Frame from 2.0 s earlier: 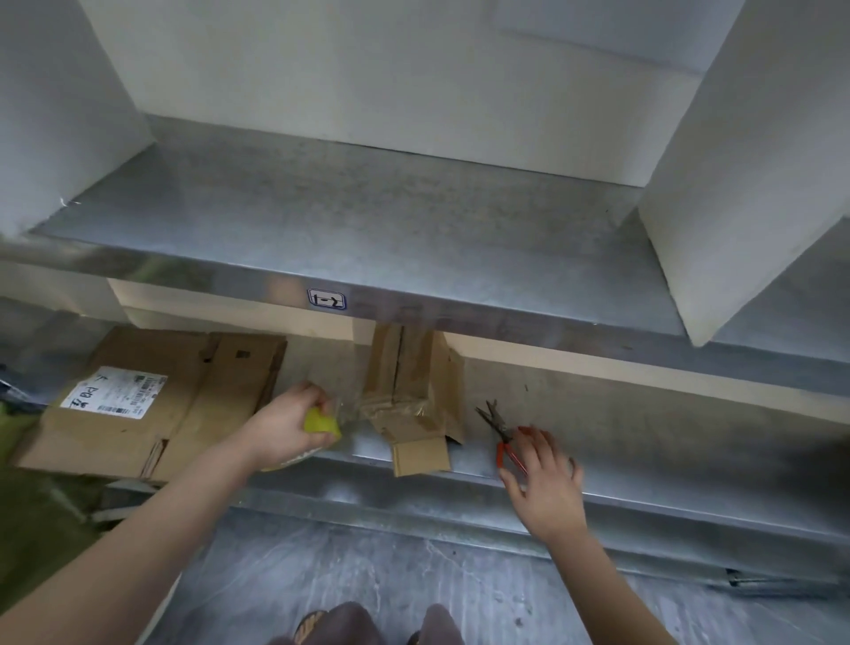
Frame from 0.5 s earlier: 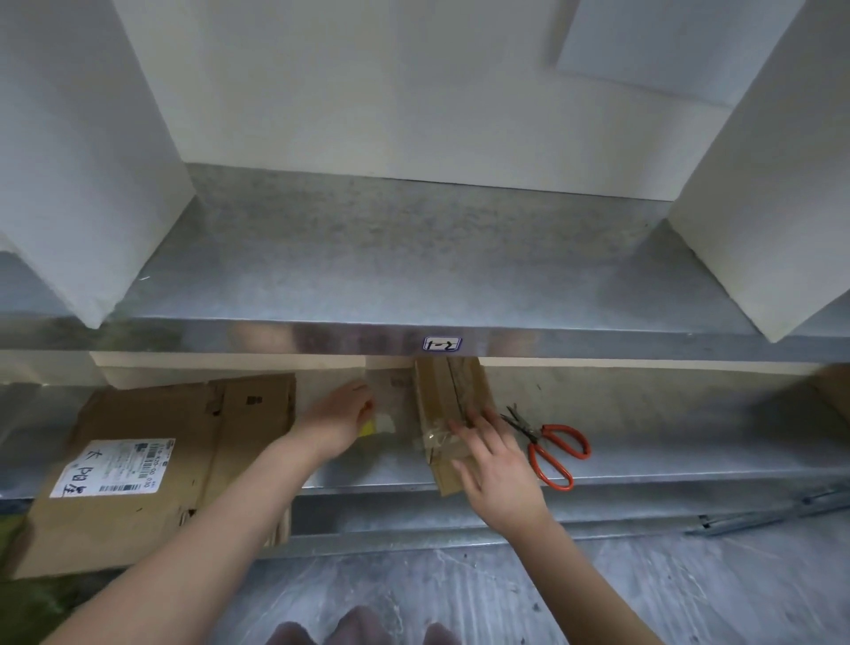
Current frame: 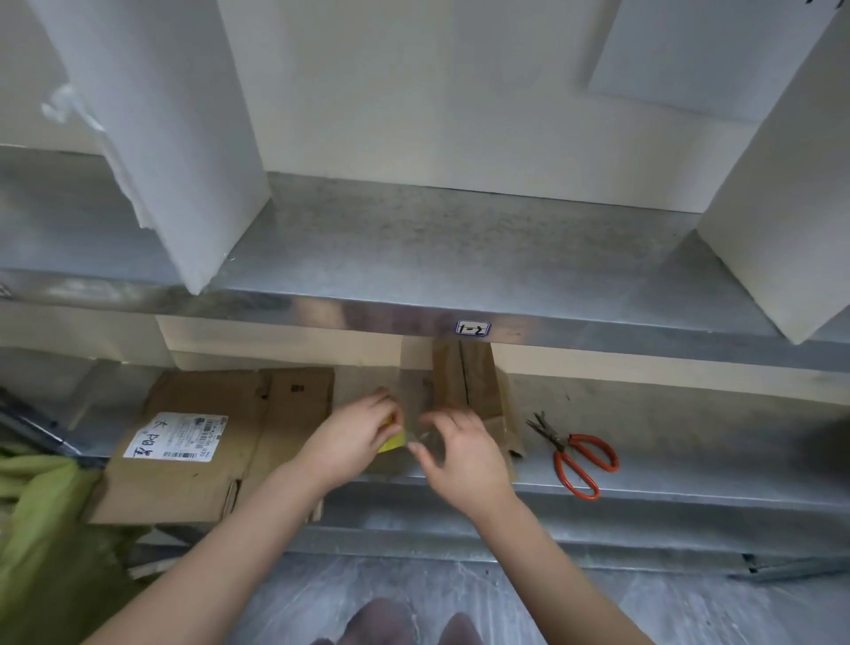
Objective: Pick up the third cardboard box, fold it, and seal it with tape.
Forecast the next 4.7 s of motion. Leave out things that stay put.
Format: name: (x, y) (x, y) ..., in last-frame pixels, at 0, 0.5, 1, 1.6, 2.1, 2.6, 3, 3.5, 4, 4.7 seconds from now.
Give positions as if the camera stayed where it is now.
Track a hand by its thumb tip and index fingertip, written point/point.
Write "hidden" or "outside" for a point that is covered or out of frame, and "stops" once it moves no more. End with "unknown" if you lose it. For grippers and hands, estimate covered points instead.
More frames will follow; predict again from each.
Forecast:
small brown cardboard box: (471, 392) (471, 392) (471, 392) (471, 392) (471, 392) (471, 392) (471, 392) (495, 414) (496, 416) (497, 421)
yellow roll of packing tape: (386, 435) (340, 473) (305, 410) (319, 426) stops
left hand: (402, 423)/(398, 420) (354, 480)/(352, 417) (323, 450)/(340, 396) (345, 457)/(352, 419) (349, 462)/(353, 418) (425, 474)/(424, 424) (454, 459)/(443, 417) (487, 435)/(464, 419) (464, 442)/(462, 419) (489, 454)/(468, 397)
right hand: (413, 442)/(422, 422) (374, 456)/(376, 461) (355, 458)/(361, 466) (380, 448)/(384, 453) (373, 451)/(396, 435) (451, 466)/(443, 434) (509, 442)/(497, 418) (518, 440)/(517, 412) (548, 434)/(520, 413) (515, 434)/(522, 411)

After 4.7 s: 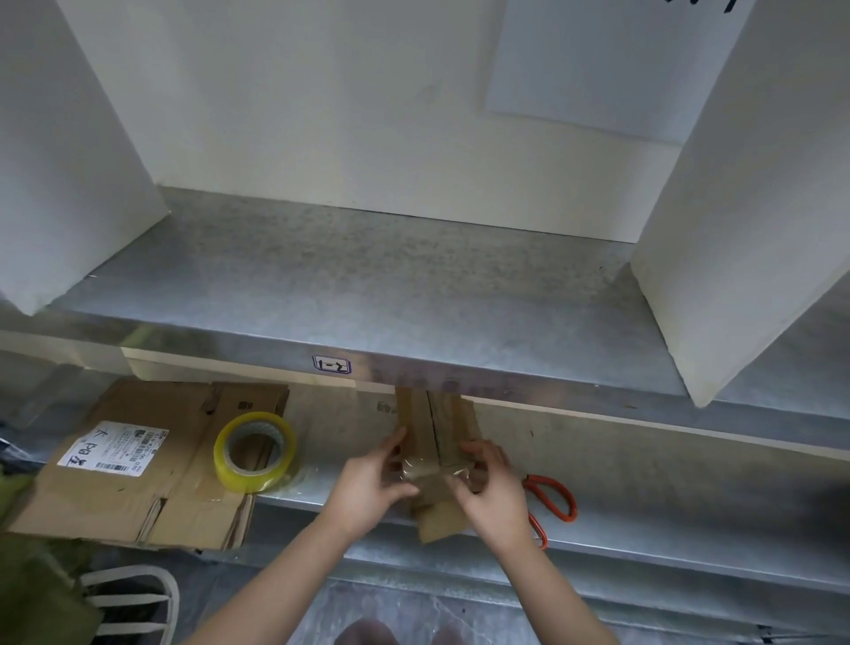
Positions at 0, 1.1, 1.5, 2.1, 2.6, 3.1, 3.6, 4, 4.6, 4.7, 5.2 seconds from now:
small brown cardboard box: (434, 456) (424, 458) (423, 444) (447, 446) (449, 450) stops
yellow roll of packing tape: (255, 451) (255, 451) (255, 451) (255, 451) (255, 451) (255, 451) (257, 448) (261, 450) (265, 454) (282, 459) (380, 510)
left hand: (417, 493)/(405, 428) (390, 498)/(375, 441) (388, 500)/(382, 433) (433, 494)/(426, 447) (434, 494)/(429, 445) (377, 503)/(378, 455) (262, 483)/(272, 442) (251, 486)/(263, 458) (269, 470)/(289, 434) (284, 476)/(305, 439) (410, 542)/(401, 483)
right hand: (446, 474)/(458, 448) (453, 471)/(481, 435) (450, 460)/(488, 434) (440, 498)/(463, 441) (452, 504)/(466, 451) (406, 517)/(408, 467) (298, 487)/(317, 450) (305, 477)/(314, 471) (333, 466)/(338, 462) (352, 462)/(361, 448) (453, 510)/(470, 520)

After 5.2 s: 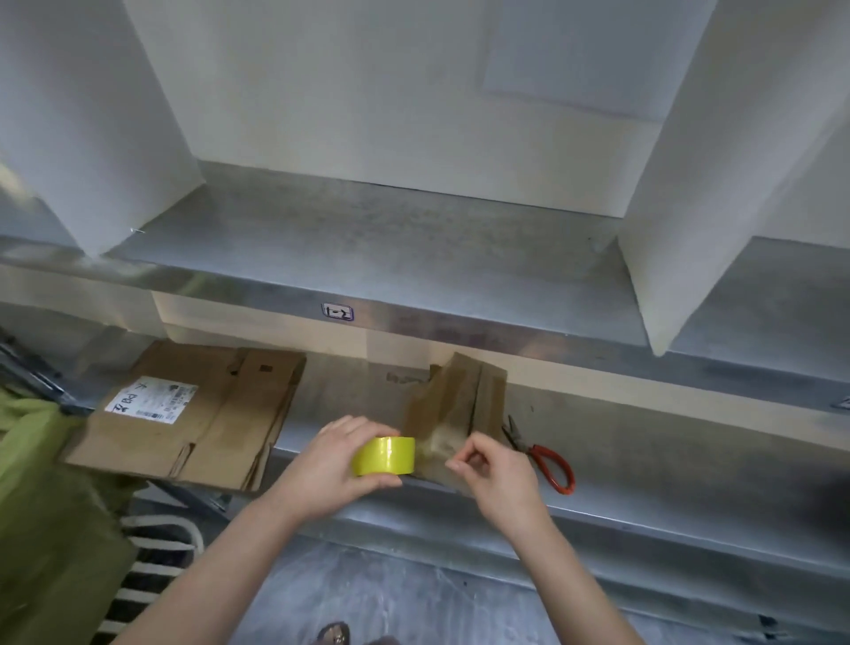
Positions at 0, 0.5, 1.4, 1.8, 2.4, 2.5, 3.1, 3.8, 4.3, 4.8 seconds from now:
small brown cardboard box: (454, 415) (454, 415) (454, 415) (454, 415) (440, 419) stops
yellow roll of packing tape: (380, 456) (375, 455) (396, 443) (391, 450) (385, 456) (388, 460) (377, 454) (362, 434) (369, 448) (365, 454)
red-handled scissors: (541, 460) (541, 460) (541, 460) (541, 460) (541, 460) (541, 460) (541, 460) (541, 460) (541, 460) (520, 461)
left hand: (403, 480)/(399, 433) (399, 489)/(396, 431) (410, 466)/(407, 418) (413, 465)/(407, 415) (403, 464)/(421, 421) (407, 467)/(423, 423) (396, 470)/(402, 415) (375, 453)/(381, 412) (386, 467)/(384, 437) (381, 471)/(380, 436)
right hand: (445, 460)/(460, 469) (476, 469)/(487, 479) (518, 468)/(521, 476) (503, 460)/(504, 466) (476, 455)/(489, 445) (476, 467)/(481, 461) (452, 458)/(462, 420) (448, 456)/(458, 422) (470, 457)/(476, 425) (526, 473)/(537, 448)

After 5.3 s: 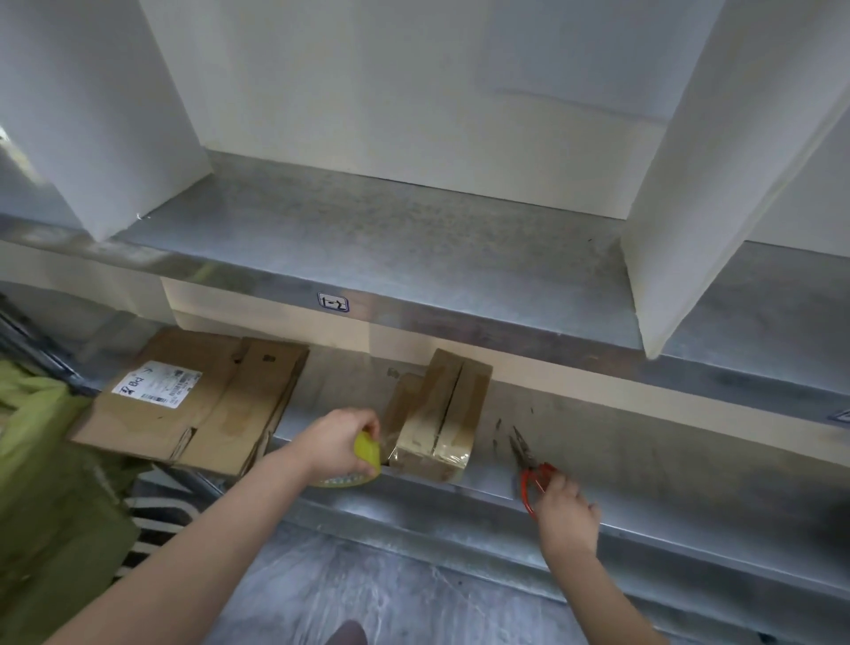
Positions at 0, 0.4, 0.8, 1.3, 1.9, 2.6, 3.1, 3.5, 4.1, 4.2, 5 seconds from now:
yellow roll of packing tape: (357, 459) (346, 455) (336, 446) (325, 447) (328, 448) (326, 443) (332, 426) (336, 428) (347, 433) (349, 434) (347, 446)
red-handled scissors: (531, 473) (491, 536) (375, 544) (365, 522) (370, 517) (389, 493) (400, 479) (437, 505) (515, 468) stops
left hand: (377, 470)/(375, 435) (373, 466)/(376, 432) (368, 460)/(375, 426) (362, 463)/(369, 428) (365, 462)/(370, 429) (357, 461)/(362, 428) (353, 443)/(358, 413) (360, 448)/(362, 416) (362, 452)/(360, 420) (365, 451)/(362, 419) (373, 459)/(372, 426)
right hand: (552, 520)/(559, 496) (471, 566)/(501, 540) (352, 542)/(386, 540) (361, 509)/(369, 528) (365, 502)/(372, 522) (363, 497)/(406, 481) (382, 478)/(418, 468) (421, 520)/(446, 498) (512, 475)/(536, 461) (509, 475)/(535, 459) (422, 474)/(434, 434)

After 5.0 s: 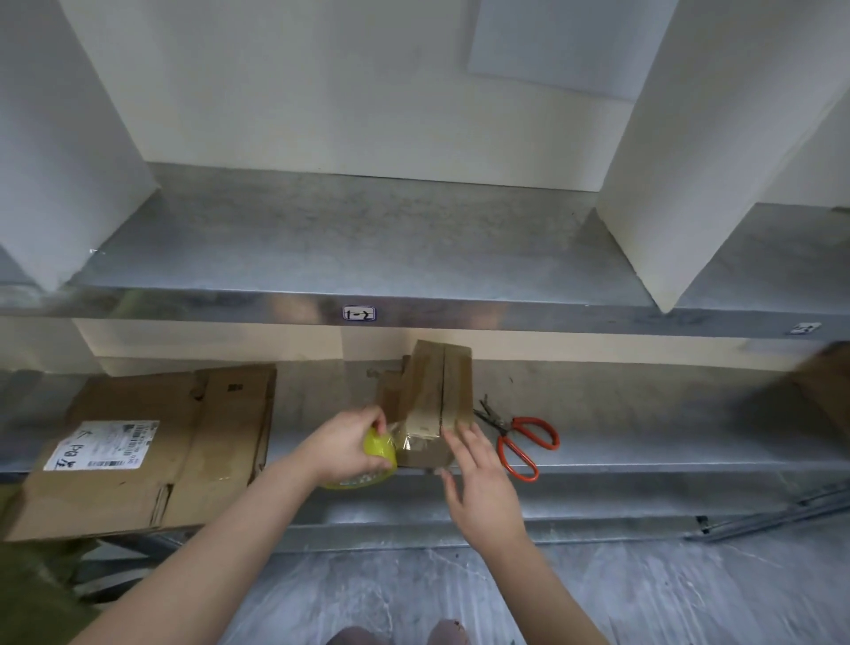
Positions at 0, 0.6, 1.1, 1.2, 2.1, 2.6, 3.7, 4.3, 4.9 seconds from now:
yellow roll of packing tape: (371, 457) (332, 434) (337, 428) (334, 433) (271, 440) (270, 413) (279, 417) stops
left hand: (391, 464)/(381, 431) (342, 450)/(340, 416) (352, 447)/(344, 413) (344, 447)/(342, 417) (299, 478)/(294, 428) (284, 477)/(292, 430) (327, 444)/(345, 415) (434, 449)/(427, 418) (418, 455)/(403, 419)
right hand: (444, 465)/(445, 423) (430, 474)/(429, 426) (383, 451)/(393, 422) (347, 447)/(359, 428) (317, 458)/(326, 465) (328, 439)/(325, 442) (321, 458)/(321, 443) (474, 456)/(473, 427) (465, 461)/(459, 426)

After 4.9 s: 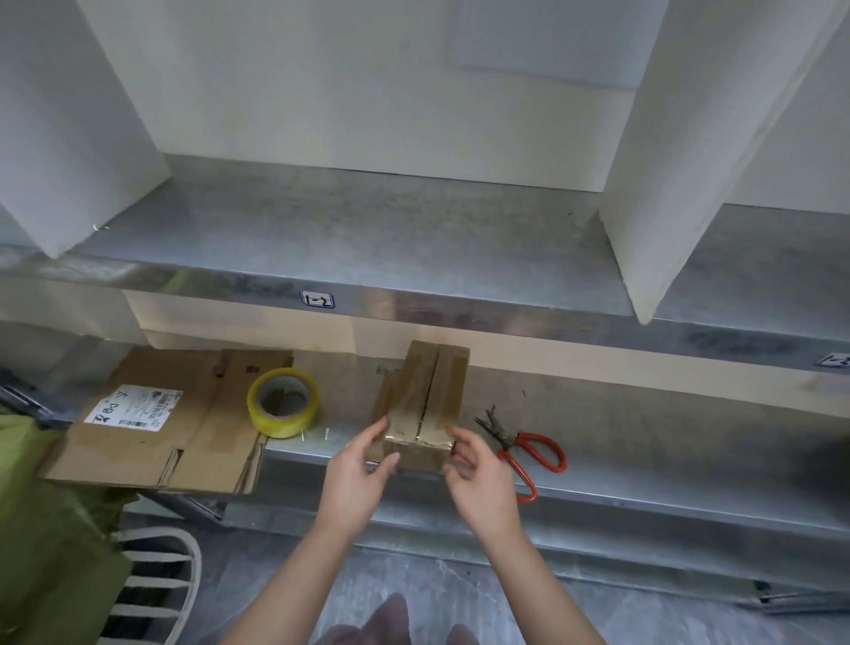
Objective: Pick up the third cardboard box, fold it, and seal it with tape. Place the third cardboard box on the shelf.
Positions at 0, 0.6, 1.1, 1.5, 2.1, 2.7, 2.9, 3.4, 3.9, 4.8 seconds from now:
small brown cardboard box: (424, 404) (427, 404) (426, 406) (426, 408) (423, 406) (424, 419) (414, 406) (403, 397) (415, 405) (678, 502)
left hand: (399, 455)/(389, 416) (382, 433)/(396, 418) (410, 441)/(402, 415) (378, 440)/(406, 414) (398, 439)/(401, 391) (412, 408)/(390, 373) (393, 369)/(386, 349) (398, 434)/(378, 397) (395, 459)/(386, 422) (618, 547)/(622, 491)
right hand: (448, 468)/(446, 432) (447, 457)/(452, 427) (433, 448)/(447, 425) (463, 461)/(453, 425) (431, 445)/(450, 413) (437, 441)/(461, 397) (432, 411)/(456, 381) (432, 454)/(452, 391) (417, 468)/(449, 423) (725, 601)/(755, 543)

